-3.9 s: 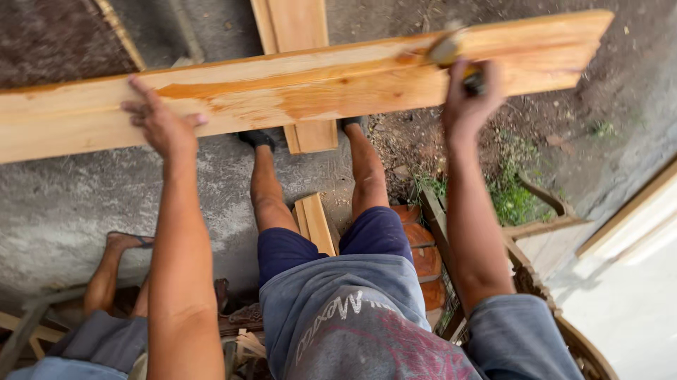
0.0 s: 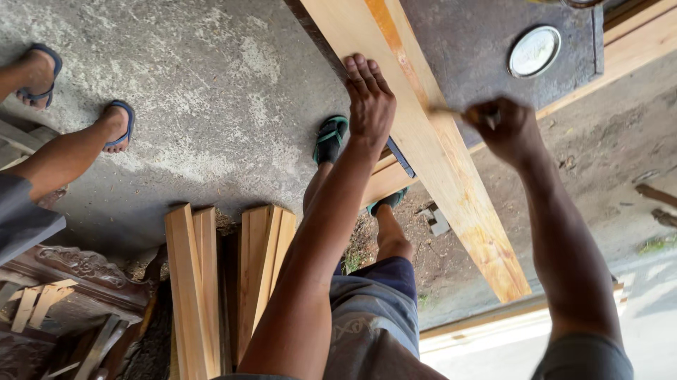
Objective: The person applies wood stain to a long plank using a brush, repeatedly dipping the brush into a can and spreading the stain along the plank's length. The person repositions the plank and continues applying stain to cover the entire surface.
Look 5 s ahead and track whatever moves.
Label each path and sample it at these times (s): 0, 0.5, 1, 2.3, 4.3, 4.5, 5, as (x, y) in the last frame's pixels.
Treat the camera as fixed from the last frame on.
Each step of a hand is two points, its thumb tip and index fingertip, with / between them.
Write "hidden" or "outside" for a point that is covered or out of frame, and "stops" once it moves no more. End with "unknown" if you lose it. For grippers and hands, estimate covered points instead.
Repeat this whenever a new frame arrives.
paintbrush with yellow and black handle: (465, 114) (449, 48) (451, 92) (558, 239) (586, 266) (564, 257) (606, 299)
long wooden plank: (391, 74) (398, 91) (389, 104) (400, 125) (392, 150) stops
left hand: (381, 90)/(370, 62) (384, 97)/(376, 66) (383, 97)/(377, 71) (461, 172)/(455, 125) (445, 174)/(444, 133) (435, 170)/(438, 126) (430, 169)/(429, 124)
right hand: (470, 113)/(474, 113) (461, 70)/(456, 68) (486, 98)/(491, 107) (553, 240)/(562, 240) (579, 259)/(587, 257) (569, 262)/(573, 256) (604, 292)/(604, 291)

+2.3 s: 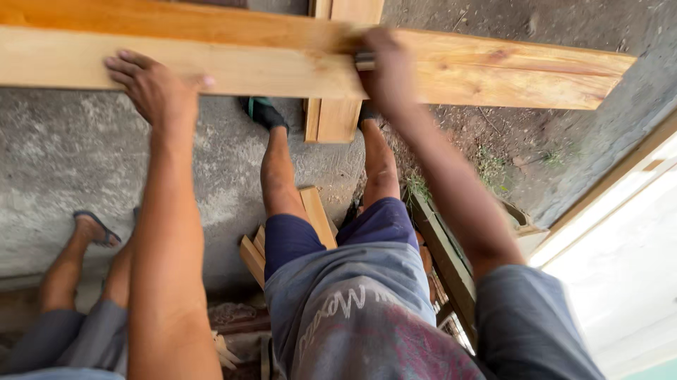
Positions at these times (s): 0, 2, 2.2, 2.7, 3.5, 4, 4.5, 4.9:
paintbrush with yellow and black handle: (358, 53) (521, 21) (454, 45) (655, 22) (648, 42) (441, 49) (487, 44) (330, 80)
long wooden plank: (233, 55) (263, 80) (270, 83) (269, 80) (258, 84) (219, 70) (220, 67) (253, 45)
left hand: (208, 79)/(115, 53) (223, 88)/(145, 62) (215, 93)/(132, 62) (210, 96)/(124, 68) (198, 96)/(112, 66) (190, 83)/(99, 51) (204, 86)/(117, 68) (208, 93)/(137, 70)
right hand: (356, 57)/(361, 49) (501, 20)/(512, 8) (474, 43)/(473, 31) (643, 16)/(643, 13) (651, 30)/(644, 35) (446, 44)/(448, 52) (478, 43)/(484, 47) (324, 76)/(333, 75)

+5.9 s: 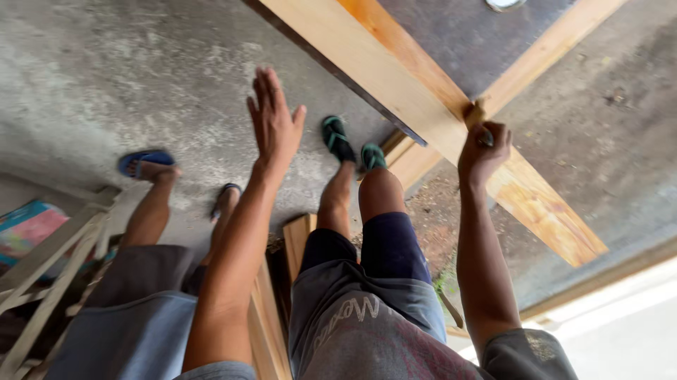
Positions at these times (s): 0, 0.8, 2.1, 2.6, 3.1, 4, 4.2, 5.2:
paintbrush with yellow and black handle: (479, 121) outside outside outside outside outside outside hidden
long wooden plank: (381, 65) (296, 45) (282, 38) (283, 27) (285, 15) outside outside outside
left hand: (302, 105)/(266, 66) outside outside outside outside outside outside outside
right hand: (481, 120)/(485, 124) outside outside outside outside outside outside unknown

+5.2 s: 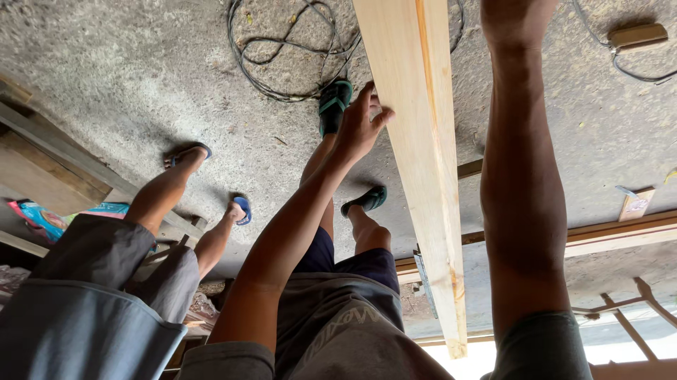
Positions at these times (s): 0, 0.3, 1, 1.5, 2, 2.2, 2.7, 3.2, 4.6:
paintbrush with yellow and black handle: hidden hidden (482, 70) (463, 6) (468, 170) (427, 62) (498, 203) (484, 158) (514, 271)
long wooden plank: (428, 179) (429, 187) (425, 190) (442, 203) (427, 160) (438, 171) (438, 147) (446, 144) (448, 153)
left hand: (396, 113)/(382, 81) (397, 114)/(382, 82) (389, 115)/(373, 78) (375, 46)/(364, 21) (362, 25)/(355, 1) (360, 28)/(358, 10) outside outside (421, 112)/(408, 101)

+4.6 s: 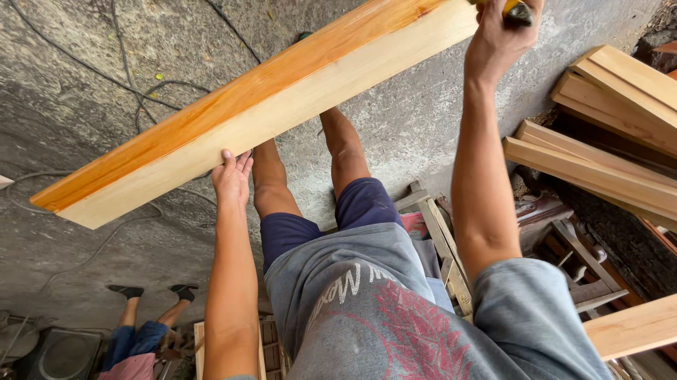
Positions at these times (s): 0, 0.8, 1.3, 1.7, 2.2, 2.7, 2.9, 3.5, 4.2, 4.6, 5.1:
paintbrush with yellow and black handle: (508, 8) outside outside (411, 68) (597, 145) outside outside outside outside outside outside
long wooden plank: (286, 93) (310, 80) (303, 79) outside outside outside outside outside outside outside outside
left hand: (225, 153)/(228, 146) (224, 152)/(226, 145) (226, 147)/(226, 141) (248, 159)/(215, 143) (260, 198)/(245, 194) (307, 229)/(303, 230) (324, 203)/(305, 193) (415, 212)/(387, 209) (414, 182)/(388, 172) (447, 62)/(422, 45) (479, 30)/outside

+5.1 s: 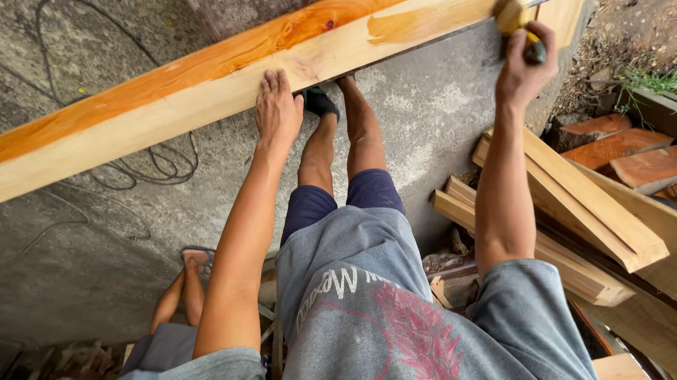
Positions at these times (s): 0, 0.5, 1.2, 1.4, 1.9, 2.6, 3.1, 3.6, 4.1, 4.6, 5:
paintbrush with yellow and black handle: (521, 30) (500, 8) outside (483, 13) outside outside outside outside outside outside outside
long wooden plank: (296, 55) (326, 38) (322, 28) (326, 29) (331, 14) (344, 7) (367, 6) (363, 7) outside outside (361, 26)
left hand: (300, 100)/(278, 71) (316, 87)/(291, 56) (292, 70)/(254, 56) (295, 65)/(263, 57) (297, 65)/(265, 53) (296, 63)/(280, 59) (316, 60)/(295, 46) (319, 63)/(293, 43) (320, 61)/(295, 44) (317, 62)/(295, 54) (318, 79)/(300, 53)
right hand: (513, 31)/(513, 27) (503, 16)/(504, 11) outside (476, 44)/(491, 25) (494, 36)/(505, 13) outside outside outside outside unknown

